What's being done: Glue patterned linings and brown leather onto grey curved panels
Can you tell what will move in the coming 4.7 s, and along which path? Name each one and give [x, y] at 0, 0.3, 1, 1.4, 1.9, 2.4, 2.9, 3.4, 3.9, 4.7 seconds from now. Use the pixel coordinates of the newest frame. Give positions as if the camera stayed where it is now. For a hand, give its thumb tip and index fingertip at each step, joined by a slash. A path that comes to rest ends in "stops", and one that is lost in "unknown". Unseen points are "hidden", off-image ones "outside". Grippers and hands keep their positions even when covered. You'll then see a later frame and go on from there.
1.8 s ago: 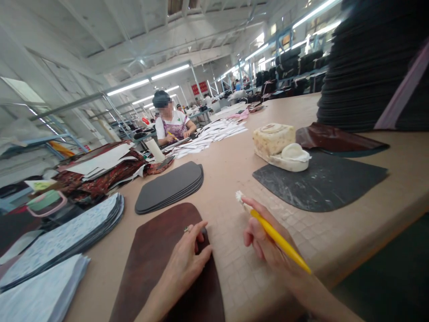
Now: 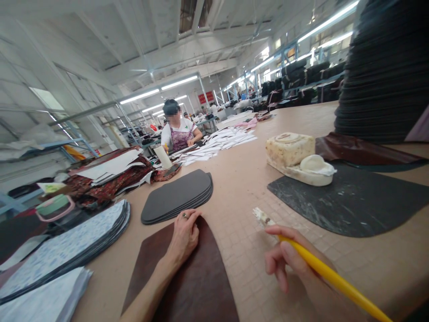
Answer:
yellow-handled glue brush: [302, 252] [306, 252] [307, 241] [307, 225] [261, 248] [264, 217] [266, 195] [266, 196] [210, 199] [199, 206]
left hand: [193, 225]/[202, 214] [193, 226]/[199, 211] [192, 222]/[197, 220] [205, 232]/[213, 229] [227, 243]/[242, 202] [300, 308]/[309, 300] [200, 233]/[209, 221] [199, 234]/[208, 230] [198, 238]/[207, 239] [197, 240]/[206, 244]
right hand: [280, 238]/[266, 235] [293, 236]/[273, 219] [300, 228]/[275, 228] [309, 210]/[276, 211] [241, 247]/[235, 245] unknown

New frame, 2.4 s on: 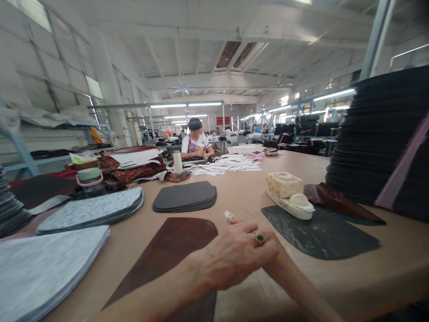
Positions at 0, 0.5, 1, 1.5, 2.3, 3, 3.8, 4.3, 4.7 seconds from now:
yellow-handled glue brush: [255, 217] [259, 207] [260, 207] [219, 200] [208, 204] [264, 208] [284, 231] [286, 232] [300, 232]
grey curved panel with brown leather face: [171, 264] [171, 264] [171, 264] [171, 264] [171, 264] [171, 264] [171, 264] [171, 264] [190, 264]
left hand: [265, 250]/[270, 252] [202, 226]/[211, 219] [202, 226]/[209, 225] [201, 229]/[207, 233] [200, 229]/[205, 235] [205, 234]/[211, 225] [235, 313]/[231, 264] outside/[220, 295] [238, 275]/[243, 259]

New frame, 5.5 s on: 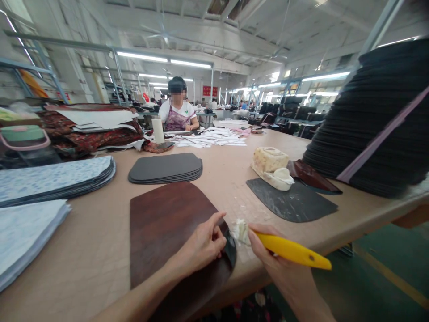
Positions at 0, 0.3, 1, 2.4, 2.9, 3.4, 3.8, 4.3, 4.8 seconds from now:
yellow-handled glue brush: [275, 244] [279, 276] [289, 204] hidden [251, 201] [190, 197] [140, 195] [218, 184] [164, 231]
grey curved panel with brown leather face: [176, 240] [176, 240] [176, 240] hidden [181, 234] [174, 247] [165, 250] stops
left hand: [225, 243]/[229, 218] [224, 243]/[229, 216] [228, 253]/[235, 244] [105, 197]/[143, 195] [77, 285]/[79, 221] [126, 280]/[137, 250] [131, 284]/[141, 251] [128, 280]/[139, 246] [94, 279]/[114, 267]
right hand: [256, 237]/[243, 238] [249, 265]/[243, 265] [272, 195]/[268, 194] unknown

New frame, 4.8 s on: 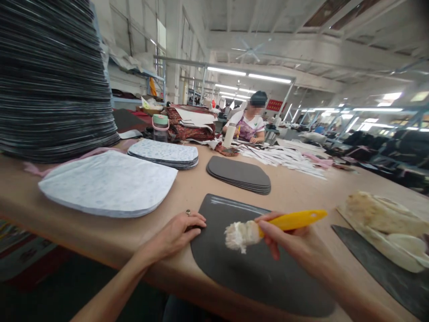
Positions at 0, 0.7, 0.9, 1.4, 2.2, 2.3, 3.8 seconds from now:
yellow-handled glue brush: [275, 224] [380, 278] [375, 239] [227, 182] [292, 223] [269, 240] [275, 203]
left hand: [200, 229]/[210, 228] [199, 231]/[208, 228] [198, 230]/[208, 227] [198, 231]/[208, 227] [202, 234]/[207, 226] [202, 234]/[207, 226] [150, 192]/[146, 188]
right hand: [259, 219]/[257, 225] [349, 280]/[351, 278] [332, 230]/[333, 234] [223, 180]/[227, 185] [276, 220]/[277, 228] [254, 239]/[253, 246] [247, 192]/[242, 204]

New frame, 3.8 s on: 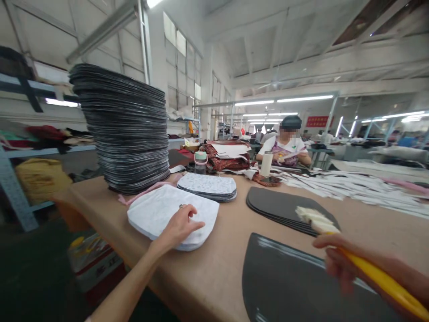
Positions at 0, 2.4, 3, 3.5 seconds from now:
yellow-handled glue brush: [355, 259] outside outside hidden
white lining sheet with blue pattern: [173, 213] [348, 250] [331, 303] outside
left hand: [201, 224]/[197, 220] [274, 188]/[278, 180] [264, 258]/[251, 236] [256, 281]/[254, 267]
right hand: [308, 237]/[304, 252] outside/[424, 255] outside unknown

